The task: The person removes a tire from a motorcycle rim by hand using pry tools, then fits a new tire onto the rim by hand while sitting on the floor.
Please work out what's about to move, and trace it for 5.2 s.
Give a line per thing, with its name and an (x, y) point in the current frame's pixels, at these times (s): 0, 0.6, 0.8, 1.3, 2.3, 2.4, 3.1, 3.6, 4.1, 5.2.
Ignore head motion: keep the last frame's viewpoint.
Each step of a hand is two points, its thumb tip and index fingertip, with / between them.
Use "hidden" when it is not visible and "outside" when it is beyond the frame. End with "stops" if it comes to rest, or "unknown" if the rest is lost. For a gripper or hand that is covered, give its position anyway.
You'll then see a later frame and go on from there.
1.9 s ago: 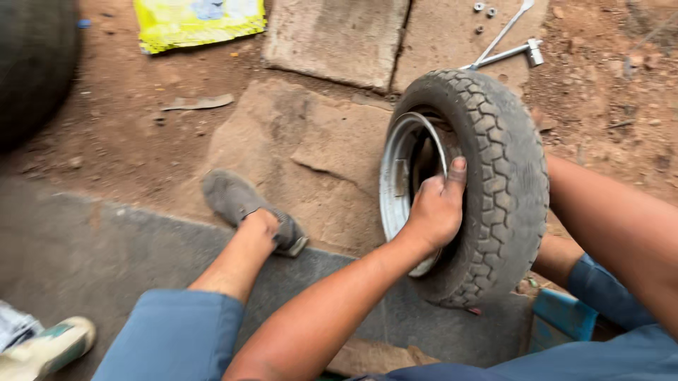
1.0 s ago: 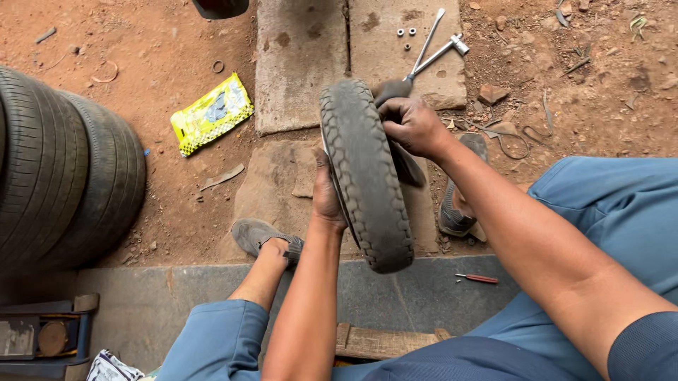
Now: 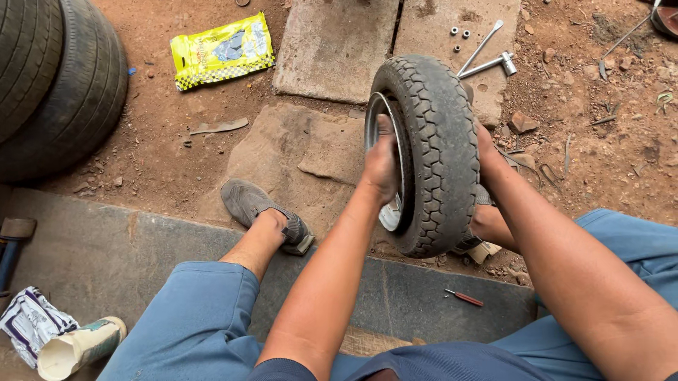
small black treaded tire: (432, 157) (441, 154) (441, 155) (446, 147) (426, 155) (425, 158) (420, 150) (429, 153) (416, 153) (363, 103)
silver wheel rim: (388, 162) (398, 160) (397, 161) (393, 151) (378, 165) (379, 169) (378, 164) (385, 172) (410, 192) (377, 135)
black rubber inner tube: (467, 95) hidden hidden hidden (434, 61) (434, 66) hidden hidden hidden (365, 129)
left hand: (374, 118)/(409, 133) (323, 117)/(372, 122) (374, 113)/(408, 132) (417, 123)/(447, 140) (397, 136)/(425, 152) (396, 139)/(425, 153) (381, 110)/(412, 135) (397, 128)/(423, 159) (400, 128)/(360, 88) (342, 115)/(294, 62)
right hand: (460, 117)/(439, 120) (457, 113)/(435, 118) (451, 115)/(430, 121) (456, 122)/(437, 130) (466, 116)/(452, 113) (458, 121)/(441, 118) (433, 86)/(434, 76) (449, 48)/(447, 65) (418, 162)/(398, 87) (452, 125)/(462, 109)

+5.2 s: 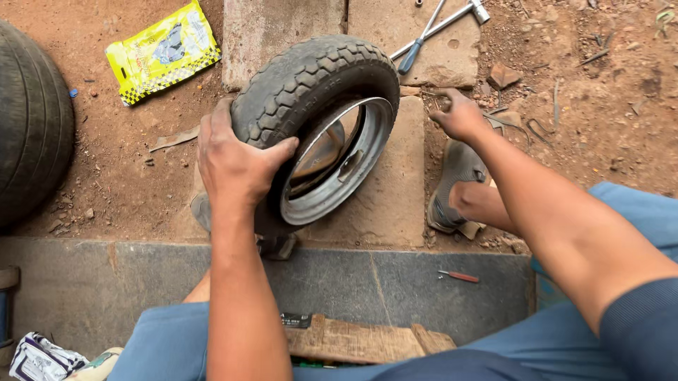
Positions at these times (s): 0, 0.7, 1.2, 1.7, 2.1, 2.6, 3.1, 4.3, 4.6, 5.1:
small black treaded tire: (316, 129) (315, 120) (319, 142) (318, 132) (324, 117) (320, 106) (321, 107) (307, 115) (308, 113) (320, 115)
silver wheel rim: (337, 161) (334, 155) (339, 168) (335, 160) (331, 143) (323, 130) (325, 123) (330, 144) (332, 142) (339, 148)
black rubber inner tube: (323, 157) (315, 155) (325, 164) (324, 155) (325, 136) (327, 119) (333, 118) hidden hidden hidden
long flat screwdriver with blue handle: (426, 32) (454, 40) (452, 200) (427, 186) (379, 189) (360, 173) (343, 145) (360, 186) (362, 186) (392, 239)
left hand: (294, 147)/(229, 98) (289, 80)/(242, 77) (293, 90)/(242, 80) (284, 82)/(237, 75) (266, 55)/(229, 53) (248, 36)/(222, 36) (251, 38)/(225, 40) (277, 115)/(279, 110) (278, 116)/(281, 110) (300, 120)/(301, 115)
right hand: (431, 112)/(440, 92) (485, 60)/(470, 53) (542, 215)/(521, 173) (500, 178)/(490, 143) (440, 211)/(441, 183) (404, 207)/(404, 176) (391, 209)/(391, 175) (409, 234)/(403, 203) (412, 238)/(407, 203) (451, 275)/(450, 223)

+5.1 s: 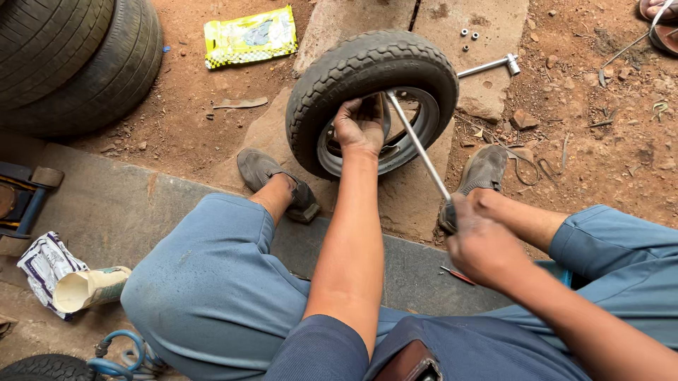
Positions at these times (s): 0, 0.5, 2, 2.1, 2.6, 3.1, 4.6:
small black treaded tire: (372, 99) (385, 101) (397, 102) (397, 100) (390, 97) (387, 106) (405, 136)
silver wheel rim: (379, 130) (387, 135) (400, 138) (400, 136) (395, 134) (376, 145) (365, 132)
long flat screwdriver with blue handle: (423, 153) (450, 151) (501, 109) (491, 123) (457, 143) (608, 104) (594, 159)
left hand: (355, 100)/(356, 97) (370, 104)/(370, 104) (378, 105)/(386, 98) (377, 105)/(386, 98) (373, 106)/(378, 103) (344, 104)/(354, 104) (374, 98)/(367, 122)
right hand: (456, 233)/(462, 186) (480, 204)/(492, 172) (579, 131)/(553, 109) (559, 157)/(539, 132) (502, 195)/(498, 164) (581, 178)/(585, 170) (437, 112)/(428, 130)

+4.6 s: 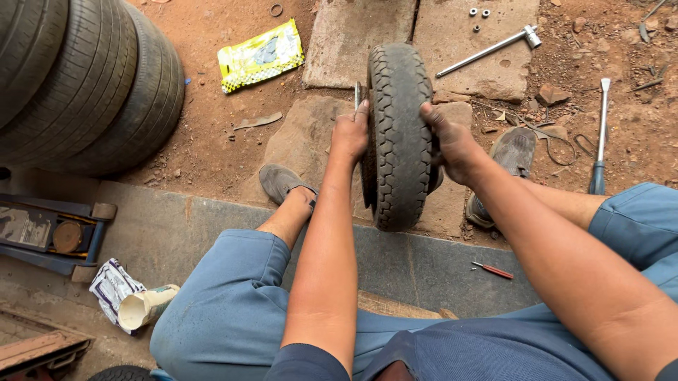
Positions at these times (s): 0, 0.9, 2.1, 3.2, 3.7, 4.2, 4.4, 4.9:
small black treaded tire: (400, 138) (392, 147) (397, 156) (381, 138) (376, 142) (389, 126) (378, 124) (365, 109)
silver wheel rim: (361, 138) (357, 137) (365, 129) (351, 112) (348, 114) (380, 169) (373, 164) (370, 152)
black rubber inner tube: (435, 169) (423, 174) (420, 181) (500, 136) hidden hidden hidden outside
left hand: (365, 103)/(363, 126) (362, 110)/(355, 125) (369, 124)/(358, 141) (354, 109)/(342, 123) (350, 111)/(341, 122) (369, 128)/(351, 123) (357, 127)/(336, 127) (328, 119)/(314, 124)
right hand: (427, 111)/(423, 129) (413, 134)/(389, 127) (414, 119)/(392, 121) (502, 162)/(503, 164) (489, 191)/(488, 185) (417, 154)/(433, 94) (473, 121)/(477, 105) (558, 154)/(576, 155)

